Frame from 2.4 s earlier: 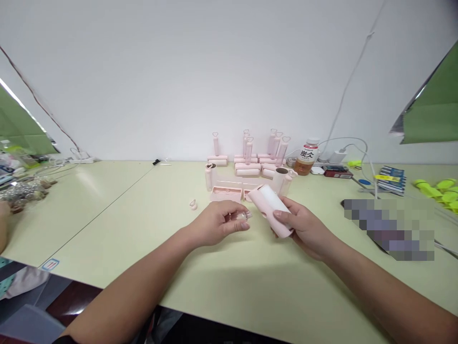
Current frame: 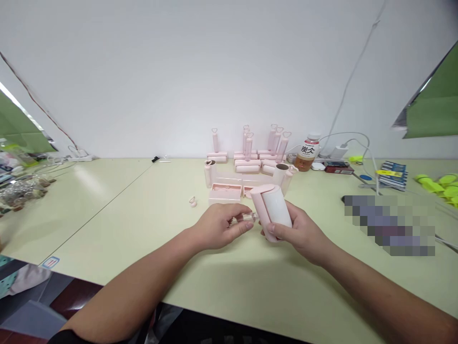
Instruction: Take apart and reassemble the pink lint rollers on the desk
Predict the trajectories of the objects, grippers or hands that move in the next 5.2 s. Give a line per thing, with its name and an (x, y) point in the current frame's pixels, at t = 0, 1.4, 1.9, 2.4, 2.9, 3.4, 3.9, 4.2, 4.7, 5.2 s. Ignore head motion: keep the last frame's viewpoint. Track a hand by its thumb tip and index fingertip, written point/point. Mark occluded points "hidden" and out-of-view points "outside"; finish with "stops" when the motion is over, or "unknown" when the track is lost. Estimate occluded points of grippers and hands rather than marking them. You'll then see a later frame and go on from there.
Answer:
pink lint roller head with white roll: (271, 212) (272, 205) (279, 203) (266, 203) (313, 200) (348, 197) (339, 195) (341, 195) (345, 193) (317, 186)
clear tube handle: (245, 219) (255, 232) (277, 232) (275, 230) (297, 230) (295, 226) (292, 229) (294, 231) (299, 231) (293, 225)
pink heart-loop handle cap: (192, 202) (192, 202) (203, 203) (213, 205) (223, 206) (269, 235) (274, 241) (277, 243) (283, 248) (284, 251)
left hand: (251, 224)/(252, 216) (261, 220)/(261, 224) (211, 188)/(213, 189) (206, 196)/(206, 185) (226, 216)/(217, 212) (276, 246)/(261, 237) (280, 247)/(272, 250) (281, 250)/(275, 255) (285, 255)/(275, 262) (263, 233)/(257, 228)
right hand: (266, 224)/(265, 213) (259, 233)/(248, 224) (265, 215)/(264, 224) (260, 223)/(263, 226) (278, 206)/(279, 219) (300, 194)/(310, 215) (292, 198)/(304, 218) (294, 199)/(306, 219) (301, 204)/(312, 219) (273, 211)/(284, 223)

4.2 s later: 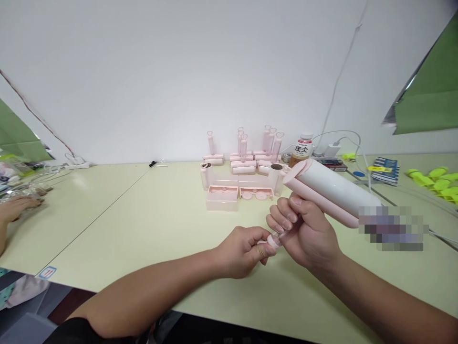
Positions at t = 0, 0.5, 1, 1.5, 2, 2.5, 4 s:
pink lint roller head with white roll: (330, 193) (333, 191) (308, 185) (244, 211) (246, 209) (246, 211) (255, 206)
clear tube handle: (288, 230) (292, 230) (287, 225) (269, 243) stops
pink heart-loop handle cap: (271, 243) (276, 247) (276, 250) (292, 269) (292, 266) (293, 267) (290, 273)
translucent roller cover: (222, 203) (222, 203) (222, 203) (226, 193) (228, 190) (236, 194) (250, 197)
left hand: (276, 249)/(271, 255) (281, 255)/(272, 261) (259, 234)/(254, 228) (222, 200)/(224, 186) (229, 198)/(233, 185) (231, 204)/(235, 188) (251, 224)/(257, 203)
right hand: (286, 199)/(298, 218) (292, 204)/(304, 218) (267, 211)/(278, 222) (252, 233)/(261, 237) (252, 231)/(262, 235) (251, 230)/(262, 236) (252, 219)/(263, 234)

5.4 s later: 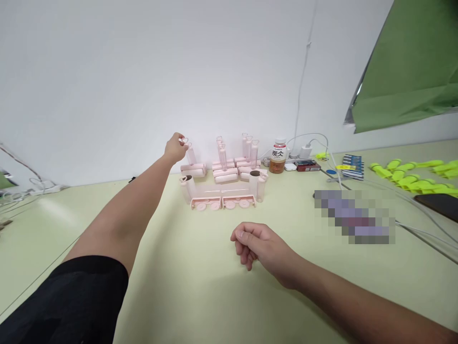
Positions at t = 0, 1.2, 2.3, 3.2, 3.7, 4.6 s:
white adhesive roll: (189, 188) (189, 188) (187, 173) (250, 221) (245, 229) (239, 247)
left hand: (187, 148)/(185, 139) (192, 147)/(184, 137) (193, 168)/(188, 164) (228, 226)/(222, 212) (230, 230)/(221, 216) (218, 210)/(229, 212)
right hand: (234, 232)/(235, 245) (231, 238)/(235, 249) (230, 242)/(234, 251) (244, 215)/(244, 220) (238, 225)/(241, 230) (231, 249)/(237, 245)

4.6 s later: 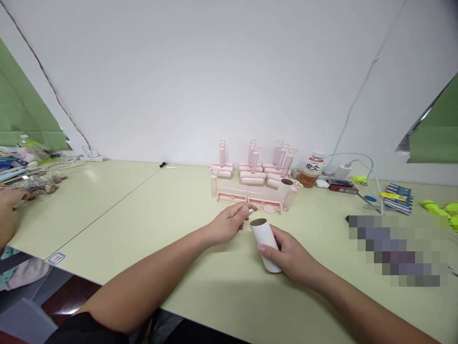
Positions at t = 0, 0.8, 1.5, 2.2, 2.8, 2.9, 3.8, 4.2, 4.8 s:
white adhesive roll: (266, 245) (268, 247) (272, 245) (274, 238) (275, 248) (274, 248) (274, 221) stops
round pink roll end plug: (251, 206) (259, 221) (265, 223) (269, 214) (274, 221) (278, 223) (293, 232) (292, 234) (296, 235)
round pink roll end plug: (223, 205) (223, 205) (223, 205) (228, 206) (232, 207) (235, 208) (251, 208) (252, 210) (256, 210)
left hand: (249, 206)/(257, 212) (257, 221)/(258, 221) (253, 222)/(261, 220) (227, 215)/(229, 211) (236, 214)/(237, 206) (242, 213)/(240, 204) (252, 213)/(243, 212) (252, 216)/(246, 213) (252, 224)/(258, 205)
right hand: (256, 245)/(260, 244) (256, 246)/(259, 244) (259, 241)/(264, 242) (264, 231)/(263, 218) (265, 231)/(269, 225) (267, 228)/(272, 225) (279, 220)/(283, 219) (279, 223)/(281, 220) (281, 218)/(281, 218)

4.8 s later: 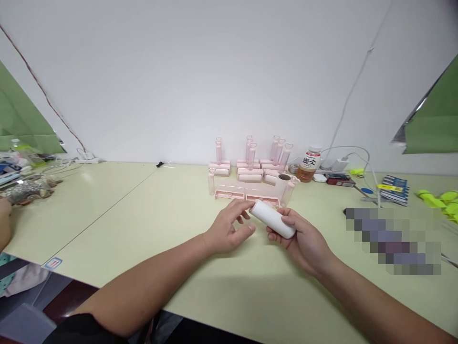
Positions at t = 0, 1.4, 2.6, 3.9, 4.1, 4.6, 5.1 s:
white adhesive roll: (273, 219) (267, 223) (259, 234) (262, 243) (261, 244) (263, 251) (263, 254)
round pink roll end plug: (253, 206) (246, 214) (247, 250) hidden hidden hidden hidden
pink roller frame: (230, 196) (230, 213) (242, 230) (254, 254) (254, 256) (256, 261) (257, 265)
left hand: (250, 221)/(255, 201) (238, 202)/(236, 204) (249, 216)/(253, 211) (243, 229)/(252, 226) (240, 231)/(250, 228) (239, 236)/(240, 241) (240, 240)/(243, 241)
right hand: (278, 214)/(279, 213) (273, 217)/(274, 218) (265, 216)/(263, 220) (261, 251)/(256, 209) (256, 252)/(252, 212) (258, 259)/(248, 216) (261, 266)/(245, 220)

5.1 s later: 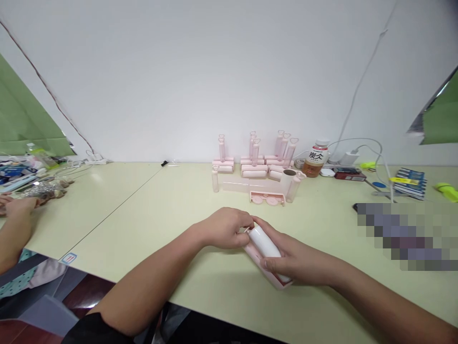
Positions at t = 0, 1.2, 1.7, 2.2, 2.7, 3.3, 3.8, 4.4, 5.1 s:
white adhesive roll: (268, 250) (268, 241) (270, 226) (271, 225) (275, 227) stops
pink roller frame: (263, 261) (262, 253) (264, 236) (269, 237) (273, 239) stops
clear tube handle: (215, 183) (215, 183) (216, 181) (216, 179) (264, 214) (268, 227) (272, 231) (273, 231) (277, 219)
pink heart-loop handle cap: (215, 171) (215, 171) (215, 170) (215, 170) (240, 195) (250, 210) (256, 222) (258, 225) (253, 216)
left hand: (245, 236)/(248, 238) (270, 245)/(260, 233) (239, 186)/(232, 174) (219, 173)/(216, 175) (259, 192)/(256, 205) (257, 199)/(258, 214) (265, 213)/(255, 234) (267, 214)/(255, 237) (264, 221)/(260, 214)
right hand: (266, 262)/(250, 216) (262, 254)/(256, 209) (264, 231)/(266, 202) (271, 229)/(267, 210) (269, 232)/(264, 206) (266, 235)/(261, 234) (265, 236)/(261, 236) (266, 236)/(269, 241) (274, 217)/(271, 214)

